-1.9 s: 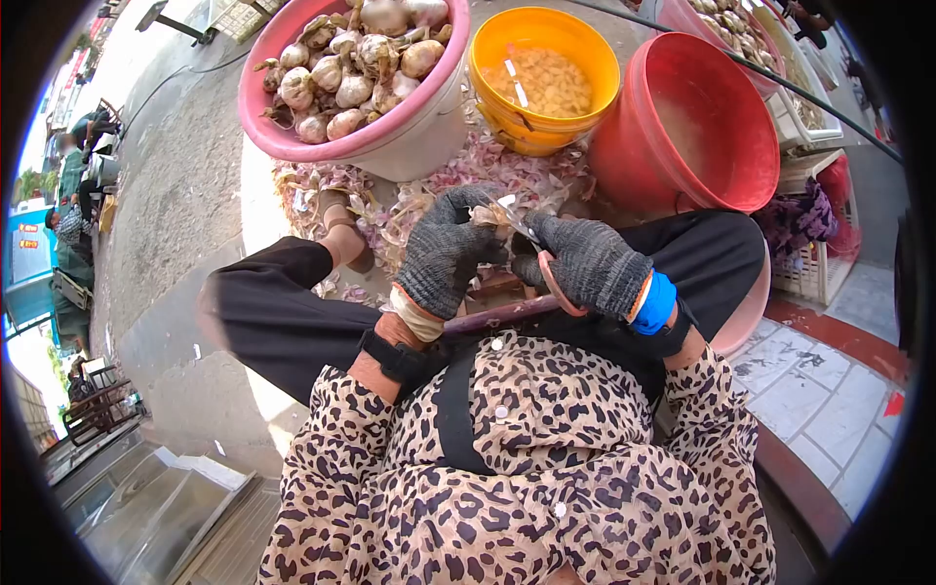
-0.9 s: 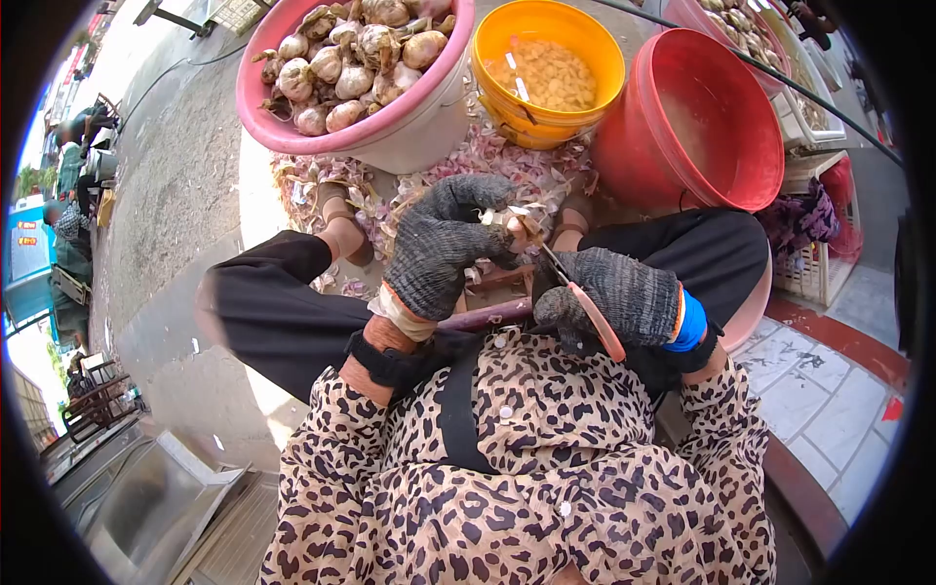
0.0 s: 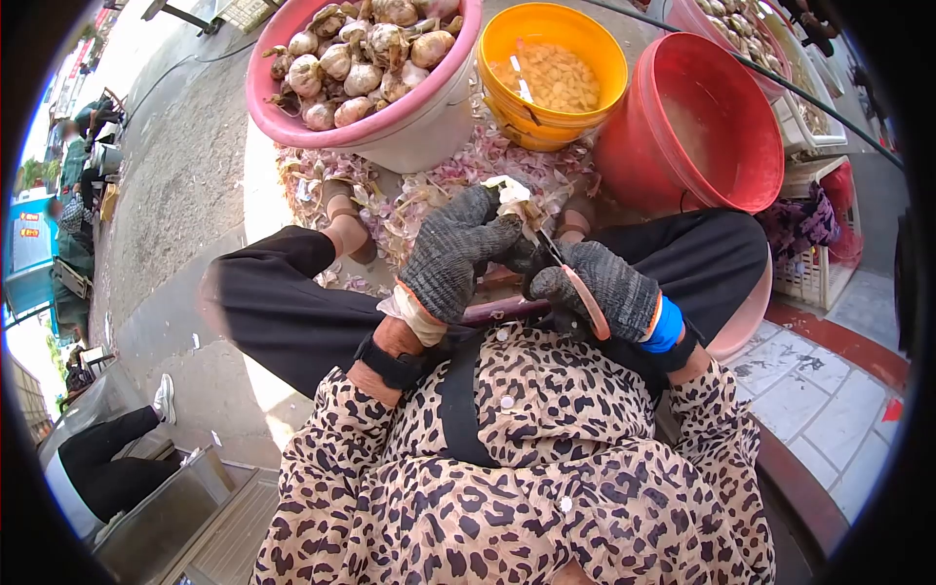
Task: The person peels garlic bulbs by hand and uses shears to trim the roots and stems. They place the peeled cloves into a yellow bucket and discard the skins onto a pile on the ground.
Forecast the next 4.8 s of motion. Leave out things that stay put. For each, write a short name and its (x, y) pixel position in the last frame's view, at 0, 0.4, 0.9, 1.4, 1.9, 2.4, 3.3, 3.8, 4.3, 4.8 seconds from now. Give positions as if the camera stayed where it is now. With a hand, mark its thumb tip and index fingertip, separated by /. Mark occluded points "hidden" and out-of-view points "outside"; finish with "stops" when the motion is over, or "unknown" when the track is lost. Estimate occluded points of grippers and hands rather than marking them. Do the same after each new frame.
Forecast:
pink-handled shears: (565, 268) (581, 215) (574, 210) (577, 189) (533, 217) (740, 127) (589, 194) (520, 219) (508, 233) (547, 239)
small garlic piece: (512, 197) (520, 206) (552, 240) (440, 164) (506, 207) (713, 98) hidden hidden hidden hidden
garlic bulb with stem: (404, 80) (404, 80) (404, 80) (404, 80) (404, 80) (371, 76) (368, 100) (441, 197) (469, 207) (482, 222)
left hand: (512, 229)/(515, 203) (507, 225)/(499, 187) (530, 252)/(550, 206) (443, 169)/(453, 166) (487, 225)/(485, 224) (367, 91)/(355, 67) (377, 116)/(346, 72) (445, 212)/(414, 164) (488, 226)/(458, 184) (450, 214)/(464, 197)
right hand: (548, 293)/(532, 285) (553, 217)/(541, 194) (545, 235)/(543, 215) (532, 197)/(535, 189) (517, 219)/(512, 194) (717, 125)/(731, 101) (568, 203)/(581, 161) (538, 236)/(521, 191) (514, 242)/(515, 229) (556, 248)/(548, 228)

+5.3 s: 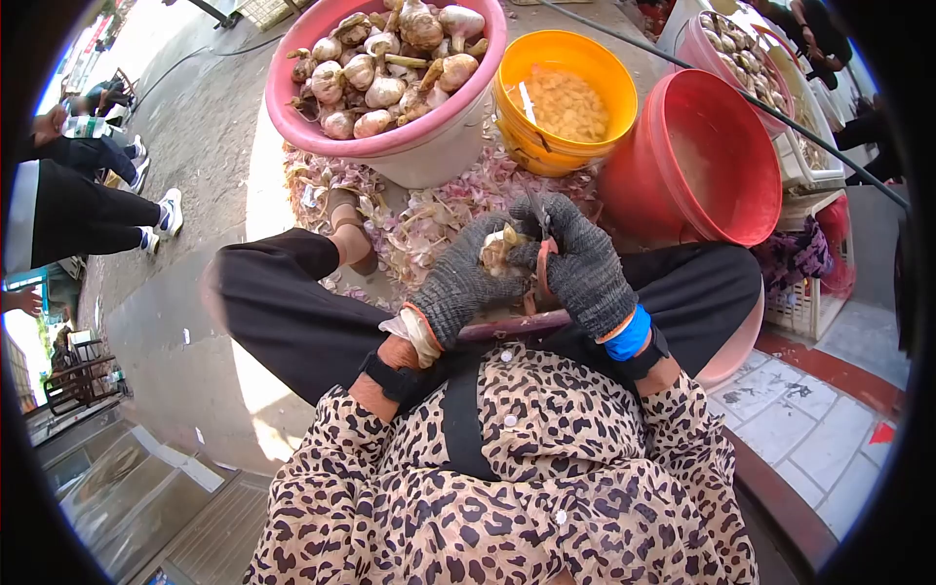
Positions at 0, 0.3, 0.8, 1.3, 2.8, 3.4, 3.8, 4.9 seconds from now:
pink-handled shears: (546, 244) (574, 228) (580, 229) (548, 267) (592, 265) (564, 264) (584, 237) (589, 227)
garlic bulb with stem: (502, 250) (500, 252) (477, 234) (491, 255) (502, 276) (518, 293) (525, 282) (496, 255)
left hand: (526, 280)/(528, 230) (515, 283)/(515, 230) (499, 253)/(465, 186) (513, 283)/(498, 229) (500, 267)/(505, 237) (510, 279)/(524, 262) (542, 317)/(547, 237) (454, 251)/(490, 238)
right hand: (545, 239)/(532, 211) (538, 244)/(533, 221) (573, 247)/(569, 216) (563, 281)/(552, 253) (597, 281)/(585, 241) (556, 263)/(542, 234) (547, 244)/(554, 231) (568, 220)/(567, 217)

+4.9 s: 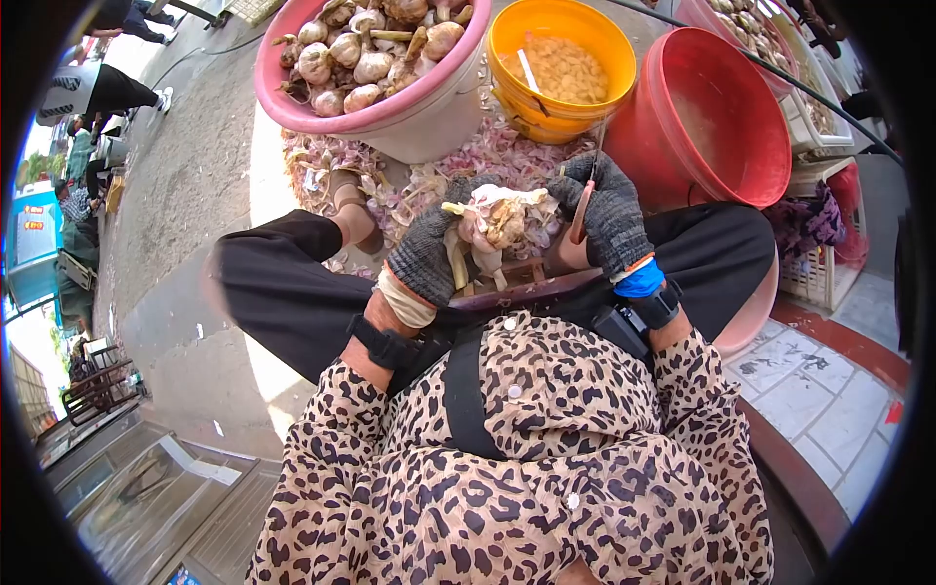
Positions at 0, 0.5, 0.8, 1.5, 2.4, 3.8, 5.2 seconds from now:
pink-handled shears: (589, 186) (519, 225) (516, 227) (515, 217) (512, 255) (517, 233) (559, 221)
garlic bulb with stem: (494, 219) (486, 214) (479, 221) (474, 242) (454, 224) (483, 219) (448, 220)
left hand: (446, 214)/(483, 198) (468, 220)/(465, 182) (485, 224)/(476, 196) (456, 233)/(469, 220) (444, 239)/(452, 218) (472, 195)/(470, 165) (437, 211)/(448, 203)
right hand: (567, 180)/(566, 176) (516, 228)/(514, 201) (491, 232)/(495, 210) (491, 255)/(487, 237) (513, 268)/(513, 253) (502, 230)/(497, 212) (568, 233)/(564, 221)

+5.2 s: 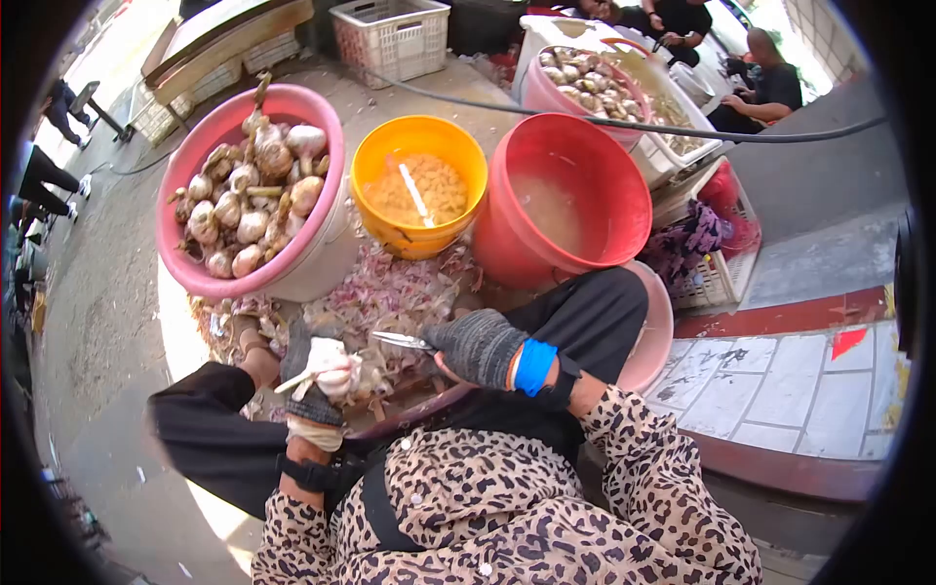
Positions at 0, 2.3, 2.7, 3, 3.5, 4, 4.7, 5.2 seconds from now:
pink-handled shears: (427, 348) (403, 321) (403, 358) (410, 372) (412, 332) (410, 341) (404, 349) (389, 346)
garlic bulb with stem: (333, 369) (369, 395) (365, 386) (365, 395) (364, 384) (368, 383) (369, 394) (377, 397)
garlic clove: hidden (370, 340) (359, 341) (361, 352) (349, 335) (362, 336) (370, 351) (398, 322)
left hand: (324, 363)/(331, 354) (370, 351)/(382, 339) (364, 355)/(360, 336) (364, 364)/(360, 346) (349, 343)/(351, 324) (357, 341)/(358, 321) (363, 367)/(372, 350) (362, 364)/(374, 342)
right hand: (436, 357)/(431, 347) (375, 342)/(354, 322) (409, 361)/(395, 338) (411, 384)/(404, 366) (383, 358)/(371, 352) (378, 350)/(377, 345) (379, 371)/(376, 361) (395, 350)/(388, 332)

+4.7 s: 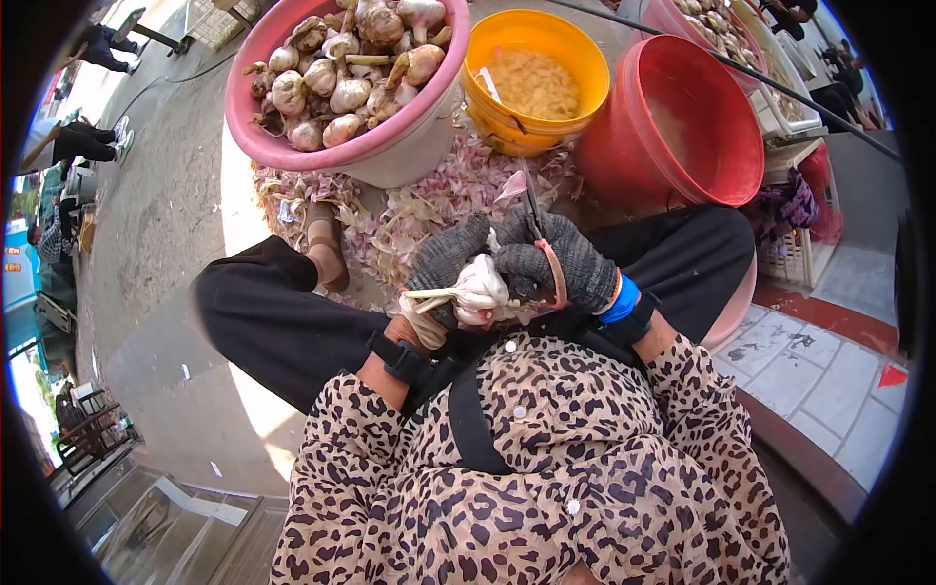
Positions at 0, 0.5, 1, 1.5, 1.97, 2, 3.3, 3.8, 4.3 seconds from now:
pink-handled shears: (540, 240) (510, 237) (617, 196) (508, 249) (508, 260) (508, 262) (560, 282) (548, 269) (564, 230)
garlic bulb with stem: (480, 290) (484, 294) (483, 270) (472, 238) (453, 248) (452, 248) (498, 299) (498, 290) (491, 289)
garlic clove: (493, 238) (532, 209) (569, 182) hidden hidden hidden hidden hidden hidden
garlic clove: hidden hidden hidden hidden (481, 265) (480, 265) (515, 253) (525, 240) (509, 232)
left hand: (478, 257)/(490, 238) (475, 254)/(489, 231) (481, 283)/(490, 252) (460, 220)/(469, 210) (476, 241)/(481, 232) (477, 242)/(482, 232) (505, 270)/(515, 249) (510, 273)/(526, 234) (507, 238)/(508, 225)
right hand: (507, 262)/(502, 250) (516, 242)/(510, 222) (598, 187)/(591, 171) (509, 259)/(513, 237) (478, 278)/(481, 252) (480, 279)/(479, 255) (559, 290)/(556, 281) (549, 278)/(552, 264) (528, 232)/(524, 239)

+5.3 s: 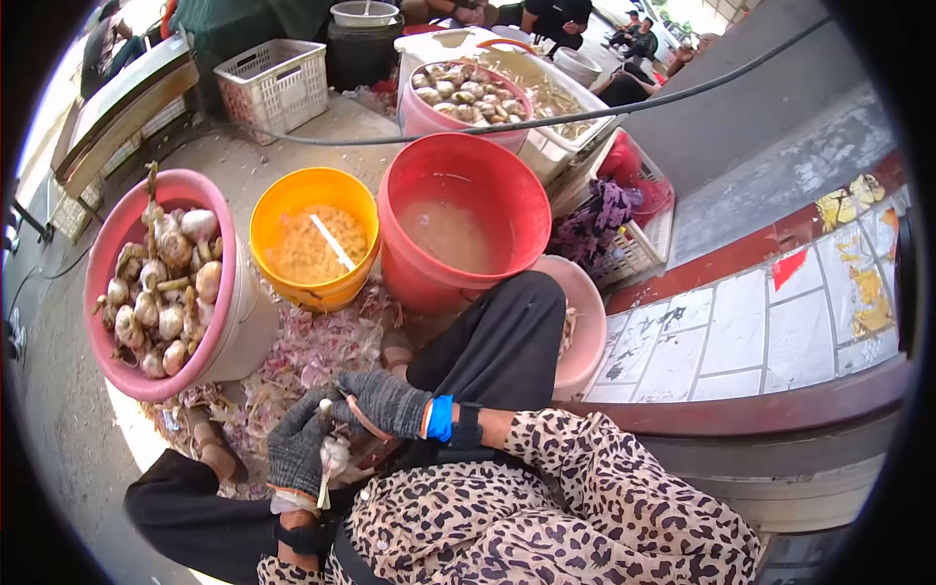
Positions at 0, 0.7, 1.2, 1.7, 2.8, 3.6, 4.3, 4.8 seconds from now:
pink-handled shears: (350, 401) (357, 386) (344, 402) (446, 252) (334, 367) (360, 417) (354, 420) (359, 392)
garlic bulb with stem: (335, 455) (316, 456) (329, 451) (314, 441) (315, 431) (324, 450) stops
garlic clove: (325, 405) (309, 416) (323, 412) (424, 254) hidden hidden hidden hidden
garlic clove: hidden hidden hidden hidden (310, 385) (306, 404) (305, 398) (313, 409)
left hand: (325, 416)/(324, 397) (323, 448)/(316, 428) (323, 432)/(321, 409) (321, 443)/(312, 416) (306, 419)/(302, 398) (308, 420)/(306, 403) (321, 434)/(308, 408) (310, 423)/(310, 404)
right hand: (337, 410)/(341, 398) (350, 428)/(335, 426) (338, 400)/(325, 387) (433, 274)/(429, 263) (316, 402)/(302, 391) (353, 438)/(343, 416) (346, 448)/(349, 441) (348, 431)/(336, 419)

